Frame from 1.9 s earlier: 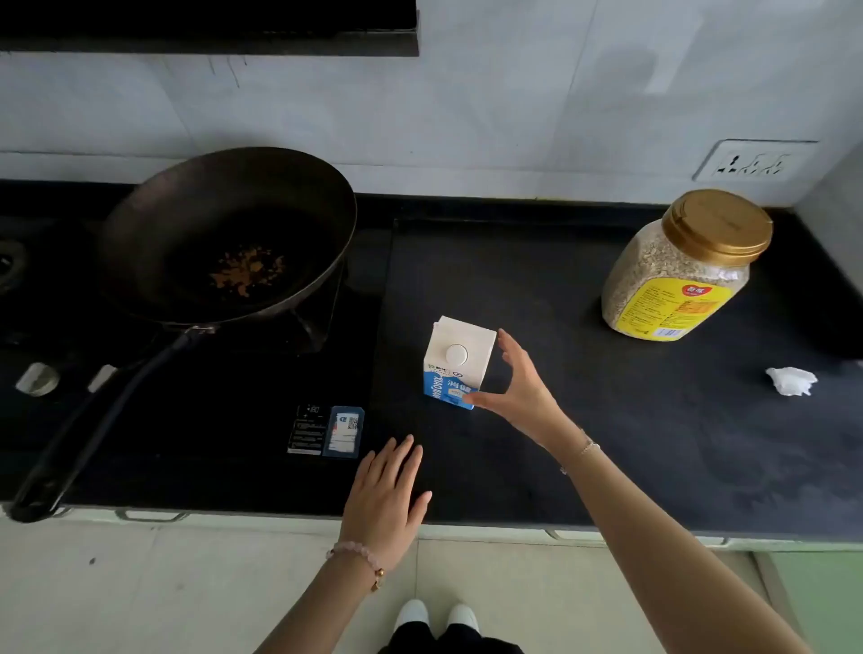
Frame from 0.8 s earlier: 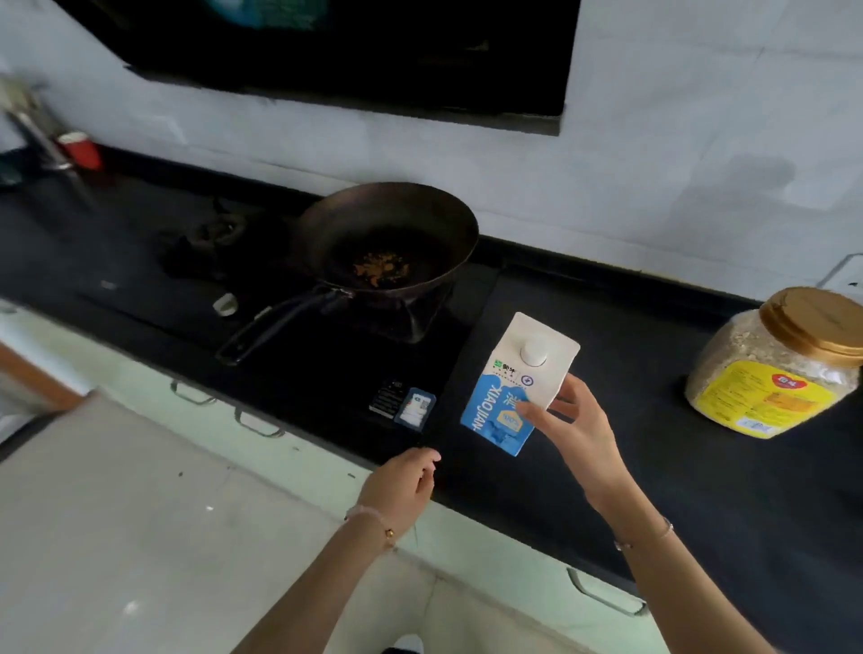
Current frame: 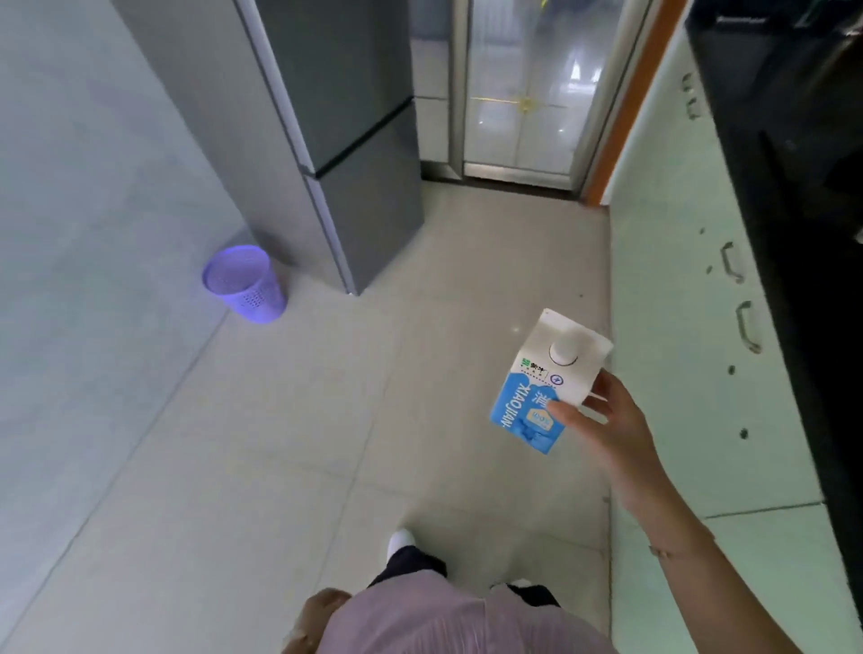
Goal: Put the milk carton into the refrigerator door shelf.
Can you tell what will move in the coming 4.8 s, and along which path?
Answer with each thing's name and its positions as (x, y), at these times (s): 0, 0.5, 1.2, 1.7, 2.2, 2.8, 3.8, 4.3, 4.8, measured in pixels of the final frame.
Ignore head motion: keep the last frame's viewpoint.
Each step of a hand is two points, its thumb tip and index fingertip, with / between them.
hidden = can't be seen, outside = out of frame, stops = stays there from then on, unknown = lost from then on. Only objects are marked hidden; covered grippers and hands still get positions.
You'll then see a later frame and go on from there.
blue and white milk carton: hidden hidden (344, 152) (361, 99) (356, 65) (370, 47) (543, 1) outside outside
grey upper refrigerator door: (337, 67) (337, 67) (337, 67) (337, 67) outside outside outside outside outside

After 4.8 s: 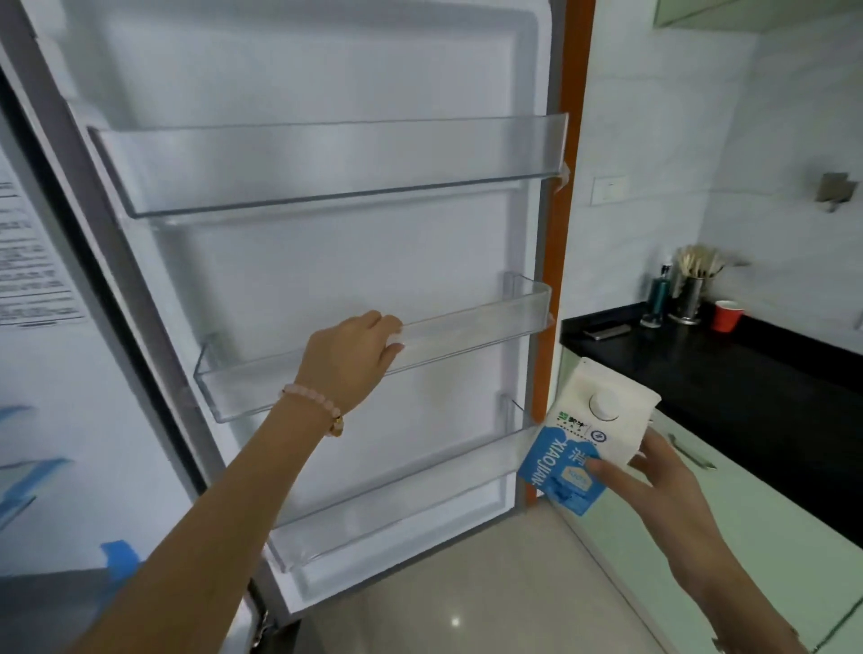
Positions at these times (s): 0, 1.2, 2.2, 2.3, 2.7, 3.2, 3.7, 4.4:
blue and white milk carton: (588, 437) (498, 52) (444, 110) stops
grey upper refrigerator door: (351, 283) (321, 294) (324, 294) (323, 294) (307, 302) (298, 301) (320, 304) (328, 385)
left hand: (401, 335)/(399, 324) (385, 311)/(376, 322) (384, 319)/(375, 335) (382, 320)/(375, 337) (384, 322)/(378, 338) (393, 310)/(375, 334) (393, 336)/(370, 327) outside
right hand: (590, 458)/(605, 421) (520, 65)/(506, 59) (468, 104)/(446, 103) (472, 104)/(443, 101) (558, 68)/(554, 51) (535, 211)/(518, 223) (557, 225)/(529, 236) (756, 531)/(768, 516)

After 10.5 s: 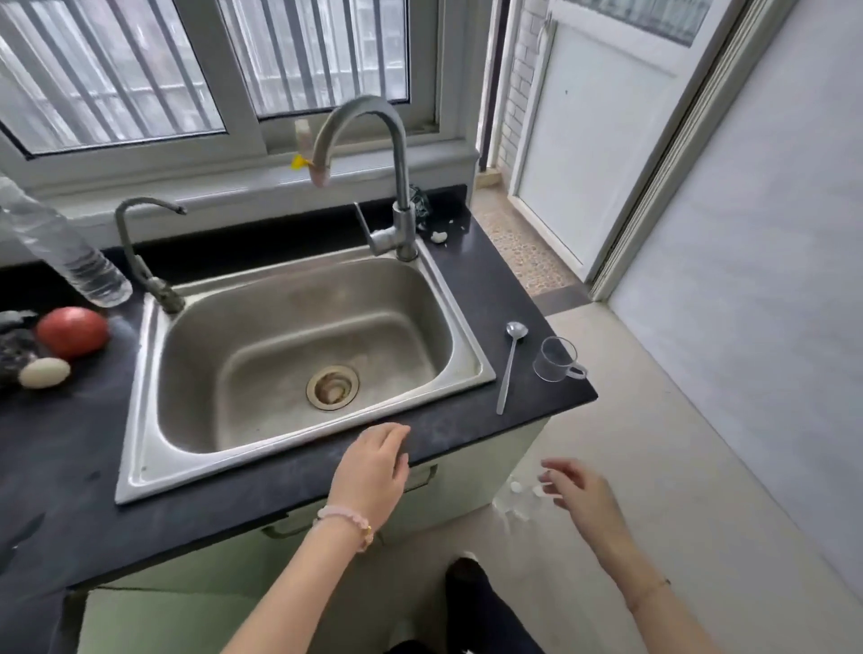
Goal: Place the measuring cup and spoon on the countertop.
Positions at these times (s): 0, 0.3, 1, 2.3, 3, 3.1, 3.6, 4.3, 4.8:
small clear measuring cup: (556, 360) (557, 359) (570, 348) (438, 381) (274, 624) outside outside hidden hidden
long metal spoon: (510, 365) (510, 365) (510, 365) (315, 471) outside outside outside hidden hidden
left hand: (403, 453)/(408, 426) (432, 447)/(419, 445) (499, 370)/(494, 363) (319, 468)/(326, 463) outside outside outside unknown
right hand: (552, 476)/(539, 468) (592, 378)/(584, 368) (591, 359)/(588, 366) (461, 389)/(462, 401) (310, 622)/(330, 624) outside outside unknown

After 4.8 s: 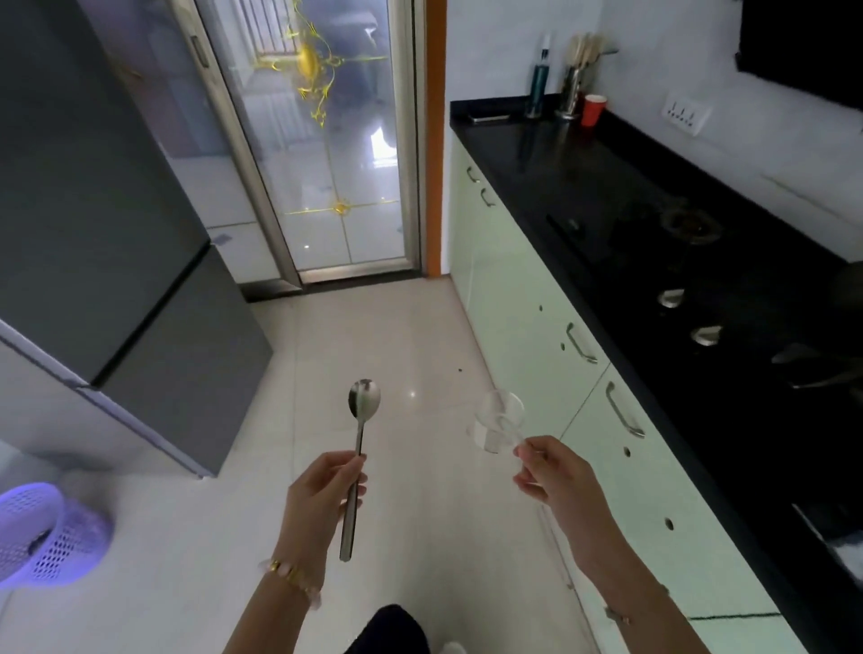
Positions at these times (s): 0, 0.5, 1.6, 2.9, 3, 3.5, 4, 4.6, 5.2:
small clear measuring cup: (498, 421) (471, 252) (510, 120) (634, 131) (638, 134) (641, 144) stops
long metal spoon: (356, 467) (379, 256) (463, 122) (590, 128) (591, 130) (586, 133) (579, 116) (584, 36) (590, 53)
left hand: (359, 462)/(370, 463) (381, 245)/(386, 250) (466, 119)/(467, 119) (593, 123)/(594, 129) (595, 125)/(595, 131) (590, 128)/(591, 131) (583, 110)/(584, 115) (584, 39)/(585, 34) (589, 53)/(590, 53)
right hand: (519, 449)/(511, 460) (482, 262)/(476, 268) (515, 126)/(510, 128) (633, 139)/(629, 142) (637, 141)/(634, 144) (639, 151)/(637, 154) (589, 146)/(599, 145) (556, 163)/(565, 158) (549, 166)/(568, 155)

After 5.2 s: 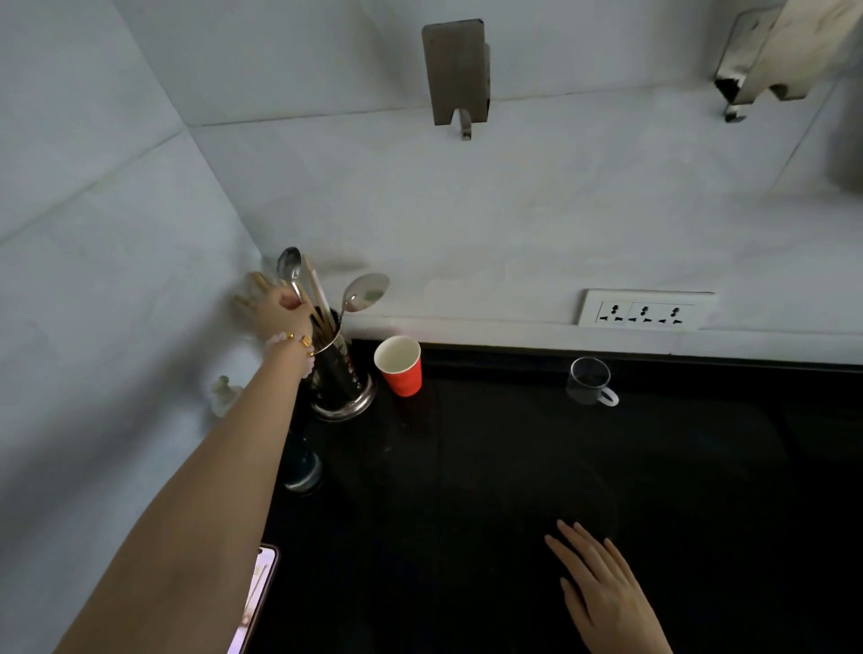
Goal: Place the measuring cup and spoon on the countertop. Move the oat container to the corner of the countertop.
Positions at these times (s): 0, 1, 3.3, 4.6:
long metal spoon: (305, 299) (315, 321) hidden hidden
left hand: (308, 302)/(308, 300) (323, 317)/(317, 303) outside unknown
right hand: (560, 601)/(541, 525) (561, 606)/(541, 567) unknown

